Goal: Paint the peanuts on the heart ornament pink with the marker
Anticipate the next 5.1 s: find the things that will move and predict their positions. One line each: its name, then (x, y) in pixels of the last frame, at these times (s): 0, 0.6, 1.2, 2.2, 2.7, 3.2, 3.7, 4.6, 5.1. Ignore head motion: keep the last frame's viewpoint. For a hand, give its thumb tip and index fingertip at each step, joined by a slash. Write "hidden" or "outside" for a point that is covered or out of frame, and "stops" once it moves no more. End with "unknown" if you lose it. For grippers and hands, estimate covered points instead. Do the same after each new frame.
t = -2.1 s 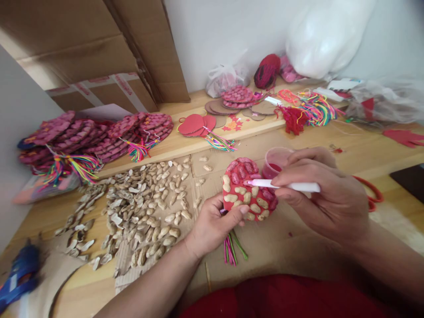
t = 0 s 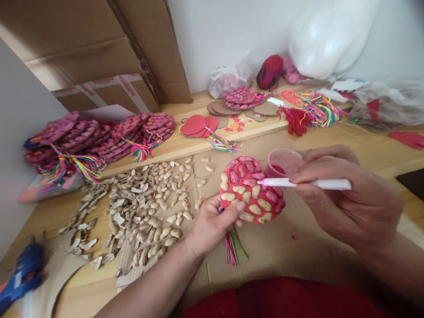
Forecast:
red peanut-covered ornament with tassel: (250, 189) (250, 191) (248, 192) (248, 188) (247, 185) stops
white marker with pink tip: (304, 183) (290, 190) (282, 193) (295, 188) (306, 181) (289, 200) (289, 199) (324, 149) (295, 159)
left hand: (244, 203)/(241, 212) (248, 202)/(245, 215) (248, 200)/(246, 212) (241, 197)/(242, 205) (242, 198)/(241, 205) (241, 197)/(242, 202) (240, 196)/(241, 200) (239, 198)/(239, 203) (238, 199)/(237, 206)
right hand: (290, 184)/(292, 182) (280, 194)/(281, 190) (276, 200)/(278, 195) (283, 192)/(284, 186) (296, 186)/(293, 184) (284, 202)/(276, 199) (284, 204)/(277, 202) (320, 149)/(320, 147) (289, 158)/(288, 156)

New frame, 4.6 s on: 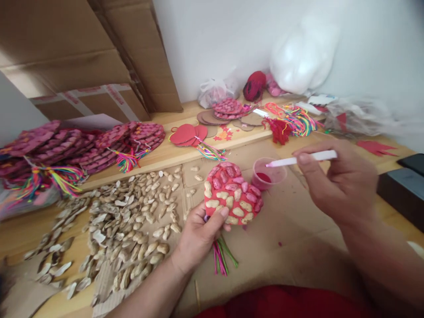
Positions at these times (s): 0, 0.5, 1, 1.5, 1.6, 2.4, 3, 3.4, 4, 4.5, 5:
white marker with pink tip: (301, 159) (278, 168) (278, 174) (276, 173) (275, 173) (276, 173) (296, 162) (274, 191) (273, 192) (267, 199) (270, 198)
right hand: (298, 159)/(298, 157) (273, 167)/(272, 164) (271, 170)/(275, 173) (267, 168)/(273, 172) (266, 167)/(272, 172) (265, 168)/(274, 172) (291, 158)/(291, 159) (272, 194)/(265, 187) (269, 194)/(263, 191) (265, 203)/(260, 199) (264, 203)/(260, 199)

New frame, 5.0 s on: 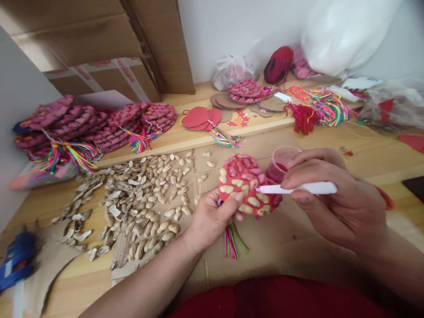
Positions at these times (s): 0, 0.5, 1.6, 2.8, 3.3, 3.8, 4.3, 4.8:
left hand: (243, 193)/(243, 203) (243, 193)/(243, 202) (243, 194)/(244, 202) (252, 198)/(247, 209) (250, 202)/(246, 213) (250, 202)/(248, 211) (251, 201)/(247, 212) (250, 201)/(242, 214)

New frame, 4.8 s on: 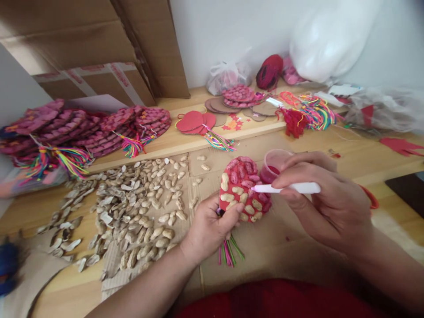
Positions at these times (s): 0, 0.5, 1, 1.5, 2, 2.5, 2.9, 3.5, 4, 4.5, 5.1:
white marker with pink tip: (286, 188) (285, 188) (286, 186) (285, 190) (284, 195) (285, 201) (285, 200) (309, 159) (290, 167) (289, 166) (317, 167)
left hand: (243, 204)/(236, 218) (241, 199)/(238, 213) (242, 200)/(239, 211) (241, 200)/(238, 213) (241, 199)/(238, 212) (240, 197)/(238, 210) (239, 200)/(237, 211) (238, 201)/(234, 212) (237, 201)/(234, 212) (238, 201)/(234, 211) (239, 199)/(237, 209)
right hand: (279, 192)/(274, 188) (283, 196)/(275, 191) (281, 192)/(275, 187) (280, 195)/(277, 192) (277, 201)/(275, 199) (277, 206)/(276, 205) (275, 203)/(275, 201) (302, 155)/(306, 155) (282, 163)/(288, 164) (280, 162)/(286, 162) (307, 164)/(307, 161)

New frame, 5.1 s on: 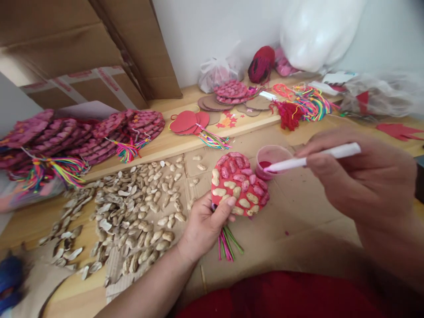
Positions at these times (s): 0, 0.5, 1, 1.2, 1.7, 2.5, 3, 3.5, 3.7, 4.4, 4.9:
white marker with pink tip: (311, 159) (280, 181) (281, 185) (285, 180) (278, 188) (284, 187) (277, 193) (290, 183) (289, 180) (290, 179) (289, 188)
right hand: (302, 157)/(301, 154) (272, 183)/(269, 179) (273, 187)/(271, 183) (276, 183)/(273, 180) (269, 192)/(269, 187) (271, 192)/(272, 188) (269, 200)/(269, 195) (276, 190)/(277, 187) (281, 183)/(281, 180) (287, 185)/(282, 181) (282, 195)/(279, 193)

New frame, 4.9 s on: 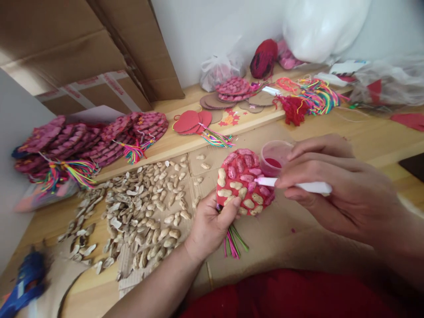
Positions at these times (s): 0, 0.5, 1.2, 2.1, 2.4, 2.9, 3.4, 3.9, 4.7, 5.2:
white marker with pink tip: (293, 185) (295, 184) (287, 191) (313, 177) (302, 178) (299, 174) (302, 171) (294, 177) (305, 147) (285, 155)
left hand: (240, 196)/(239, 208) (239, 196)/(236, 209) (239, 196)/(237, 208) (233, 195)/(233, 205) (234, 196)/(231, 210) (244, 204)/(237, 208) (233, 197)/(232, 209) (228, 191)/(226, 201) (227, 190)/(228, 198) (233, 191)/(230, 201)
right hand: (286, 192)/(283, 190) (284, 194)/(281, 192) (283, 200)/(276, 199) (303, 184)/(294, 184) (300, 184)/(289, 184) (296, 180)/(285, 178) (302, 174)/(289, 170) (294, 181)/(282, 178) (301, 146)/(301, 145) (281, 156)/(279, 153)

